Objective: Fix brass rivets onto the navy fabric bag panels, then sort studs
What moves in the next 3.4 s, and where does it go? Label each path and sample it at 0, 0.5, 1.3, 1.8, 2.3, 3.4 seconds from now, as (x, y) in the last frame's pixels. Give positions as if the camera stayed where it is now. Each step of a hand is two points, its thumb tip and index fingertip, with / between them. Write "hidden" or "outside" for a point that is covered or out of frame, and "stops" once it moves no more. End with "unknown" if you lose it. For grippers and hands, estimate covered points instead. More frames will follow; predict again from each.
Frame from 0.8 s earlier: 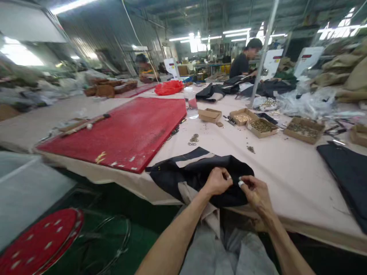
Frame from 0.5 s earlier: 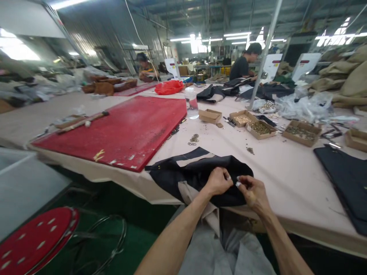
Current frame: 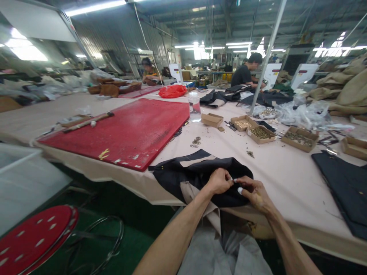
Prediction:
left hand: (233, 183)/(231, 184) (231, 183)/(230, 182) (228, 183)/(228, 178) (224, 176)/(222, 175) (222, 177)/(221, 175) (221, 180)/(220, 180)
right hand: (239, 189)/(235, 183) (234, 182)/(233, 182) (231, 182)/(234, 180) (228, 182)/(227, 177) (229, 184)/(227, 179) (231, 181)/(229, 179)

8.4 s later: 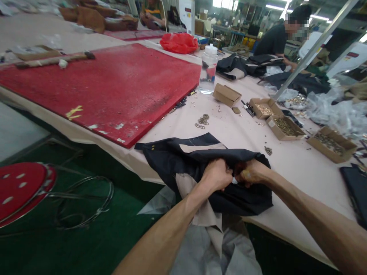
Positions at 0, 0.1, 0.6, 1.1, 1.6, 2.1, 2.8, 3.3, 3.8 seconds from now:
navy fabric bag panel with beige lining: (206, 173) (208, 171) (209, 178) (206, 187) (211, 190) (235, 270) (246, 210) (265, 227) (239, 202)
left hand: (232, 171)/(229, 175) (233, 170)/(230, 173) (235, 185)/(233, 181) (182, 211)/(184, 214) (183, 201)/(182, 204) unknown
right hand: (236, 182)/(237, 178) (237, 180)/(238, 178) (236, 186)/(240, 183) (247, 185)/(244, 179) (269, 185)/(275, 167) (275, 220)/(274, 223) unknown

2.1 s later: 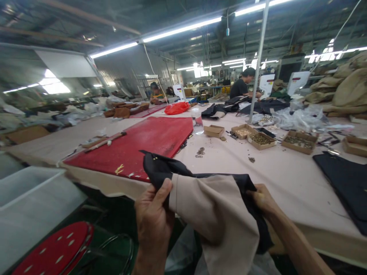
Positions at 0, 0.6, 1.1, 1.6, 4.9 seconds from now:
navy fabric bag panel with beige lining: (209, 200) (228, 192) (229, 189) (225, 190) (211, 191)
left hand: (173, 180)/(173, 179) (195, 159)/(195, 158) (248, 177)/(262, 166) (237, 176)/(245, 177) (223, 166)/(223, 166)

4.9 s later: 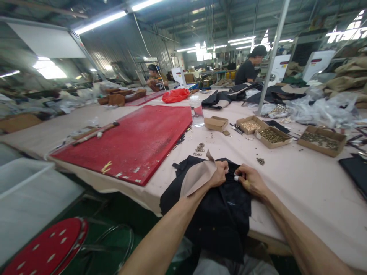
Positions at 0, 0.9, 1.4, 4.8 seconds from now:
right hand: (240, 179)/(237, 176) (236, 178)/(234, 174) (236, 178)/(235, 177) (245, 168)/(246, 169)

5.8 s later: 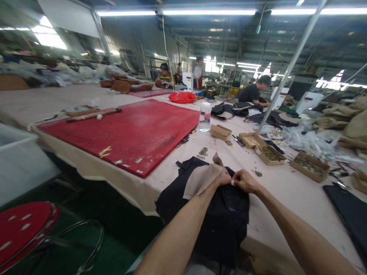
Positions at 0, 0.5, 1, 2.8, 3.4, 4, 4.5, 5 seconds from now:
navy fabric bag panel with beige lining: (206, 208) (209, 205) (211, 203) (202, 200) (207, 202) (211, 213) stops
small brass rivet fitting: hidden hidden hidden (204, 153) (227, 175) (230, 179) stops
left hand: (231, 181)/(231, 181) (229, 179)/(228, 178) (228, 178)/(227, 175) (219, 182)/(221, 179) (221, 179)/(224, 177) (229, 179)/(227, 179) stops
right hand: (236, 184)/(234, 184) (235, 181)/(235, 180) (235, 180)/(238, 178) (206, 154)/(207, 154) (230, 180)/(231, 180) stops

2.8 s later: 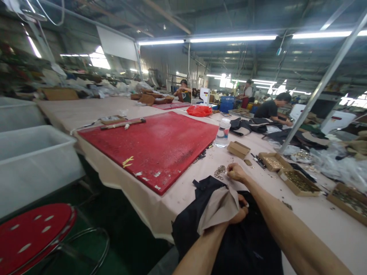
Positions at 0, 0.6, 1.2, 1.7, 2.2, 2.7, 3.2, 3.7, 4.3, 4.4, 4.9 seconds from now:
navy fabric bag panel with beige lining: (227, 229) (233, 234) (239, 250) (241, 250) (240, 248) (241, 249) stops
small brass rivet fitting: (228, 171) (259, 204) (261, 208) (261, 208) (258, 208) (260, 209) (261, 208) (262, 209) (258, 207) (257, 206) (256, 203)
left hand: (247, 209)/(249, 206) (250, 207)/(252, 204) (260, 208)/(257, 207) (261, 210)/(257, 208) (260, 210)/(259, 208) (259, 208)/(258, 208) (258, 208)/(257, 210) (262, 209)/(258, 211) (259, 205)/(256, 208) (259, 205)/(256, 208) (257, 200)/(254, 203)
right hand: (230, 173)/(230, 172) (263, 211)/(264, 210) (264, 213)/(264, 212) (266, 213)/(265, 212) (263, 212)/(264, 211) (264, 213)/(265, 211) (266, 213)/(266, 211) (266, 213)/(265, 212) (264, 219)/(260, 212) (264, 219)/(259, 211) (263, 214)/(258, 203)

